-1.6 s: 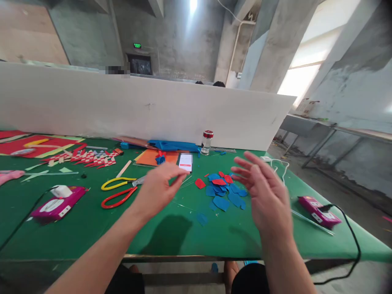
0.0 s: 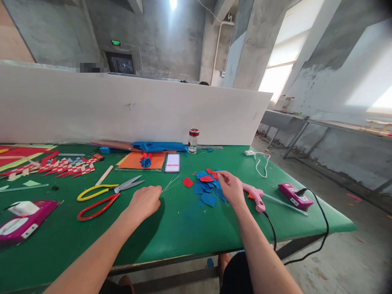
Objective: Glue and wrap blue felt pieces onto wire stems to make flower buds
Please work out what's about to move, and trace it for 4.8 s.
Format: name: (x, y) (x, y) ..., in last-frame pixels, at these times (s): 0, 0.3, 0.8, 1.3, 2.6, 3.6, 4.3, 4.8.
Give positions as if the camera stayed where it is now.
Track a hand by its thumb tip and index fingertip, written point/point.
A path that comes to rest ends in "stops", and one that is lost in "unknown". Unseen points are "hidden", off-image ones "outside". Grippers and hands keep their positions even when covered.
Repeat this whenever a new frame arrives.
red felt petal: (187, 182) (187, 182) (197, 170) (210, 171) stops
left hand: (153, 199)/(157, 200) (166, 189)/(167, 193) (193, 171)/(196, 173) (194, 170)/(193, 168) (180, 214)/(188, 219) (171, 205)/(180, 210) (182, 217)/(195, 218) (179, 214)/(192, 218)
right hand: (218, 174)/(214, 174) (232, 169)/(227, 168) (242, 168)/(236, 167) (239, 169)/(232, 169) (225, 173)/(220, 173) (214, 177)/(208, 177) (212, 179)/(206, 180) (211, 180)/(206, 180)

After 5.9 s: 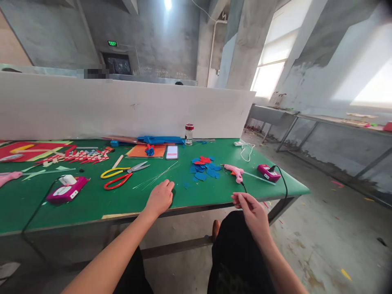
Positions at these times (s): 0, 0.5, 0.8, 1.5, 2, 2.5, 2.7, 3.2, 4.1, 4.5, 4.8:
pink hot glue gun: (236, 171) (236, 171) (236, 171) (233, 161) (210, 171) (206, 169) (207, 173) (203, 175) stops
left hand: (168, 191)/(173, 192) (167, 191)/(172, 193) (166, 169)/(170, 171) (169, 170)/(173, 171) (169, 171)/(174, 171) (173, 181)/(185, 182) (175, 181)/(186, 184) stops
right hand: (239, 196)/(233, 195) (239, 217)/(232, 216) (249, 181)/(246, 184) (234, 166)/(233, 171) (212, 176)/(214, 175) (206, 170)/(206, 171) (204, 176)/(206, 181) (202, 180)/(204, 184) stops

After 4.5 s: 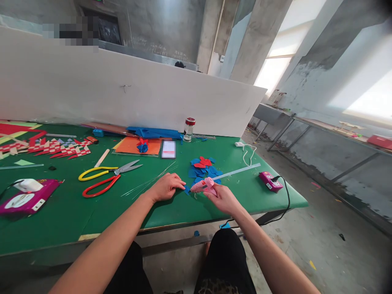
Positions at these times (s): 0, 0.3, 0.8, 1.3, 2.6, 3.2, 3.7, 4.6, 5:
pink hot glue gun: (206, 185) (206, 185) (207, 184) (207, 185) (208, 185) (209, 183) (220, 183) (227, 186) (229, 199)
left hand: (174, 188)/(186, 191) (174, 188)/(186, 191) (174, 188)/(186, 191) (174, 188)/(186, 191) (174, 188)/(186, 191) (175, 188)/(186, 191) (175, 188)/(186, 191) (181, 182)/(190, 181) (232, 237)/(229, 230)
right hand: (205, 192)/(206, 193) (206, 192)/(206, 192) (206, 191)/(208, 193) (207, 192)/(207, 194) (208, 192)/(209, 195) (209, 188)/(206, 191) (214, 188)/(207, 178) (218, 192)/(213, 183) (223, 207)/(216, 195)

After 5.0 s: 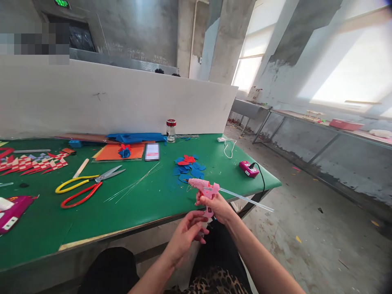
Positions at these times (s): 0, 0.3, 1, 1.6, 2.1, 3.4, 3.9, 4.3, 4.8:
pink hot glue gun: (206, 189) (206, 192) (205, 197) (201, 193) (200, 194) (200, 196) stops
left hand: (207, 221)/(207, 217) (211, 215)/(210, 215) (215, 220)/(209, 219) (210, 215)/(205, 217) (210, 217)/(205, 215) (210, 218)/(206, 218) stops
right hand: (199, 197)/(194, 188) (212, 191)/(201, 200) (220, 189)/(199, 204) (204, 213)/(197, 199) (204, 213)/(198, 200) (203, 214)/(198, 204) (205, 215)/(198, 204) (207, 216)/(200, 203) (207, 218)/(200, 204)

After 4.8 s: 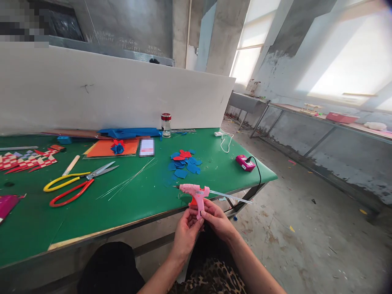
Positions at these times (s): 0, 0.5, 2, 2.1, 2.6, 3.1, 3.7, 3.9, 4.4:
pink hot glue gun: (197, 193) (195, 203) (206, 202) (206, 202) (207, 201) (206, 201) (203, 203) (202, 204) (198, 204)
left hand: (205, 216)/(202, 216) (204, 220)/(201, 213) (208, 229)/(206, 227) (209, 229)/(206, 227) (209, 225)/(207, 224) (210, 226)/(209, 227) (209, 228)/(212, 218) (209, 229)/(212, 221) (206, 228)/(209, 214)
right hand: (201, 213)/(195, 199) (199, 220)/(194, 208) (209, 210)/(200, 205) (209, 210)/(200, 205) (211, 207)/(201, 204) (211, 208)/(197, 207) (206, 212)/(194, 212) (205, 213)/(194, 214) (202, 213)/(195, 214)

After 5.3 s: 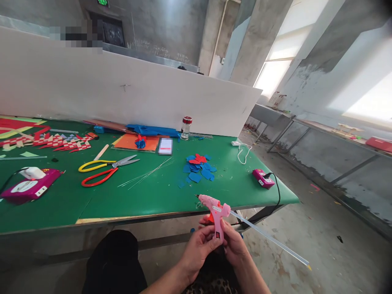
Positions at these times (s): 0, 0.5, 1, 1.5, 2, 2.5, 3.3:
pink hot glue gun: (216, 209) (217, 209) (216, 206) (216, 207) (216, 206) (216, 208) (206, 190)
left hand: (224, 238)/(227, 228) (224, 237)/(227, 228) (222, 233)/(228, 230) (222, 234)/(227, 227) (221, 233)/(226, 228) (223, 236)/(228, 227) (168, 163)/(169, 168)
right hand: (218, 220)/(208, 219) (220, 219)/(207, 217) (219, 216)/(208, 215) (218, 216)/(209, 214) (219, 217)/(211, 216) (220, 218)/(209, 214) (208, 194)/(201, 195)

